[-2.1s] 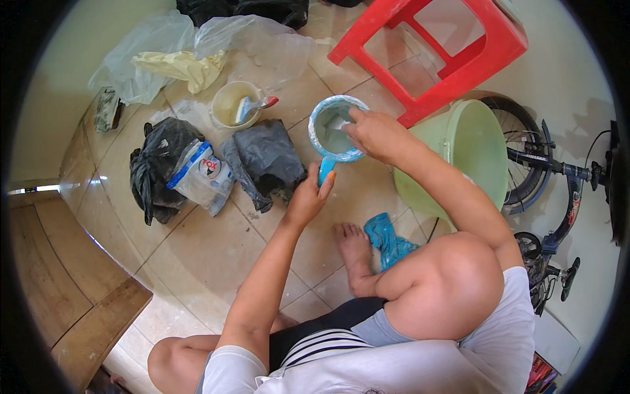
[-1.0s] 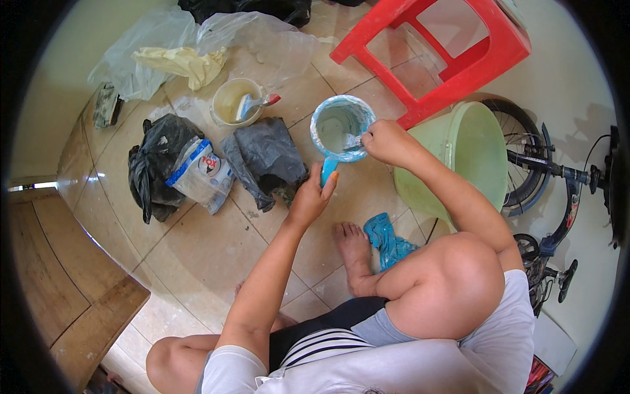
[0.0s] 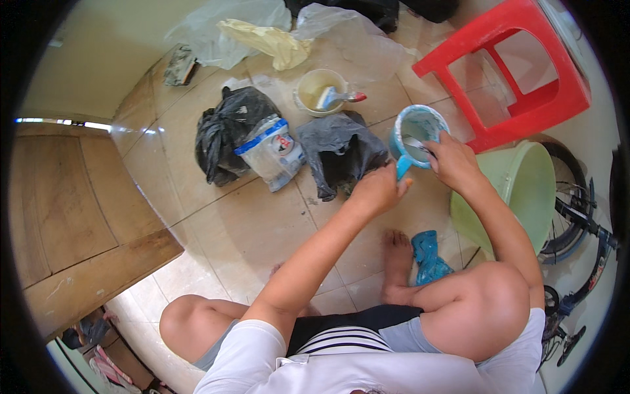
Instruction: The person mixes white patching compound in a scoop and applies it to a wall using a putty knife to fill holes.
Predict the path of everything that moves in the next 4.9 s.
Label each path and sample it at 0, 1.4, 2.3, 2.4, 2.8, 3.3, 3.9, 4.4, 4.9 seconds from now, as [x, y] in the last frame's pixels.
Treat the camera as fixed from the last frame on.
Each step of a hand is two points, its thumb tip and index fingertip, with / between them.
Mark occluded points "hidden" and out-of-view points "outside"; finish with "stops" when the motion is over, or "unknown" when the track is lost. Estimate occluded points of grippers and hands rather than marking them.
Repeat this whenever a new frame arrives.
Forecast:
small putty knife: [419, 146] [423, 152] hidden hidden hidden [430, 157] stops
blue and white pouch of paste: [272, 153] [282, 155] [389, 174] [395, 159] [417, 149] [494, 177] [487, 175] [491, 173] [489, 170]
left hand: [408, 182]/[391, 172] [267, 137]/[265, 135] [370, 161]/[358, 134] [366, 154]/[355, 127] [380, 139]/[386, 111] [464, 168]/[458, 142] [451, 156]/[459, 154] [463, 144]/[471, 155] [459, 141]/[469, 144]
right hand: [432, 158]/[429, 145] [422, 160]/[423, 140] [411, 149]/[413, 145] [425, 139]/[425, 136] [461, 122]/[456, 121] [526, 128]/[519, 125] [481, 127]/[485, 125] [470, 131]/[484, 127] [463, 140]/[478, 127]

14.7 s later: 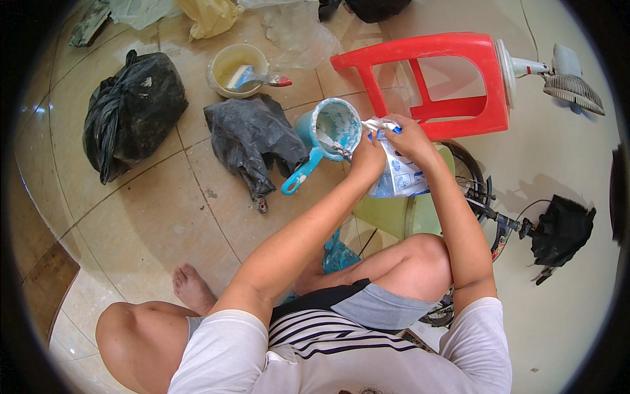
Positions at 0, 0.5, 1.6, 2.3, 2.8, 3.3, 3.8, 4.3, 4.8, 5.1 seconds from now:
blue and white pouch of paste: [398, 164] [393, 161] [432, 125] [452, 133] [436, 111] [400, 104] [382, 111] [274, 48] [199, 41] [188, 90]
left hand: [375, 134]/[370, 129] [379, 127]/[372, 125] [433, 91]/[429, 62] [454, 74]/[453, 36] [422, 55]/[401, 50] [413, 48]/[391, 44] [421, 57]/[404, 61] outside/[347, 14] outside outside
right hand: [384, 133]/[381, 122] [388, 131]/[384, 121] [474, 105]/[465, 97] [507, 123]/[500, 113] [479, 109]/[473, 106] [434, 111]/[426, 106] [411, 108]/[405, 105] [451, 100]/[443, 86] [379, 98]/[373, 87] [289, 163]/[294, 135]

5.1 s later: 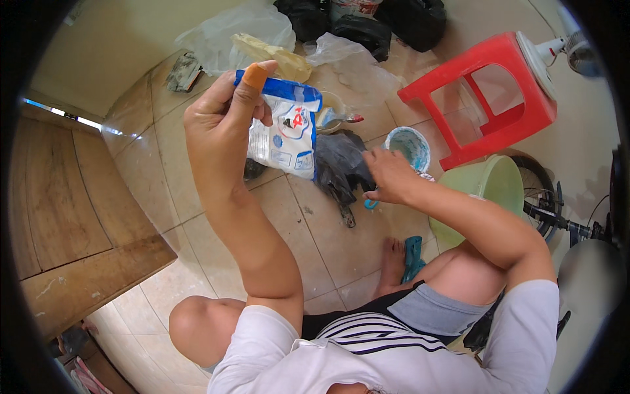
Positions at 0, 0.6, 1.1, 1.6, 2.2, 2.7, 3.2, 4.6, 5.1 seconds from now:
blue and white pouch of paste: [285, 126] [283, 154] [318, 150] [323, 142] [320, 140] [364, 75] [368, 76] [336, 132] [324, 134]
dark gray plastic bag: [341, 164] [329, 178] [332, 182] [308, 208] [308, 208] [308, 208] [288, 183] [297, 144] [312, 147]
left hand: [260, 66]/[270, 66] [244, 98]/[262, 89] [314, 102]/[324, 100] [333, 107]/[337, 109] [333, 131]/[337, 124] [292, 171]/[273, 151] [278, 145]/[272, 152] [308, 112]/[308, 117] [298, 106]/[306, 111]
right hand: [368, 182]/[370, 159] [345, 155]/[348, 149] [345, 158]/[350, 144] [357, 105]/[351, 122] [343, 114]/[338, 116] [405, 56]/[397, 55] [415, 54]/[401, 53] [366, 133]/[365, 130] [341, 150]/[343, 148]

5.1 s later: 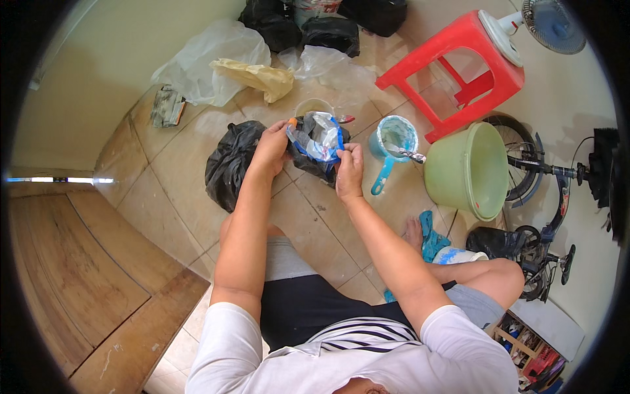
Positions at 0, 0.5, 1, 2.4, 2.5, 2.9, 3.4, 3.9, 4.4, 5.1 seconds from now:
blue plastic scoop: [394, 140] [394, 140] [394, 140] [394, 140] [394, 140] [394, 140] [389, 138] [391, 139] [419, 166] [422, 178]
small putty knife: [411, 155] [411, 155] [411, 155] [411, 155] [411, 155] [411, 155] [411, 155] [402, 152] [451, 177] [449, 191]
blue and white pouch of paste: [319, 138] [310, 153] [287, 161] [313, 165] [316, 167] stops
dark gray plastic bag: [317, 156] [314, 156] [300, 150] [308, 158] [311, 159] [306, 162] stops
left hand: [293, 120]/[300, 122] [304, 127]/[302, 129] [284, 127]/[286, 135] [304, 92]/[293, 90] [303, 93]/[293, 91] [295, 98]/[295, 102] [386, 157]/[370, 155] [391, 161]/[378, 175] [410, 197]/[387, 209] [407, 209]/[383, 216]
right hand: [339, 150]/[340, 147] [321, 163]/[322, 161] [298, 169]/[298, 165] [295, 183]/[296, 185] [295, 186]/[295, 187] [323, 198]/[330, 197] [414, 161]/[427, 155] [400, 151]/[407, 150] [452, 179]/[456, 174] [452, 196]/[455, 188]

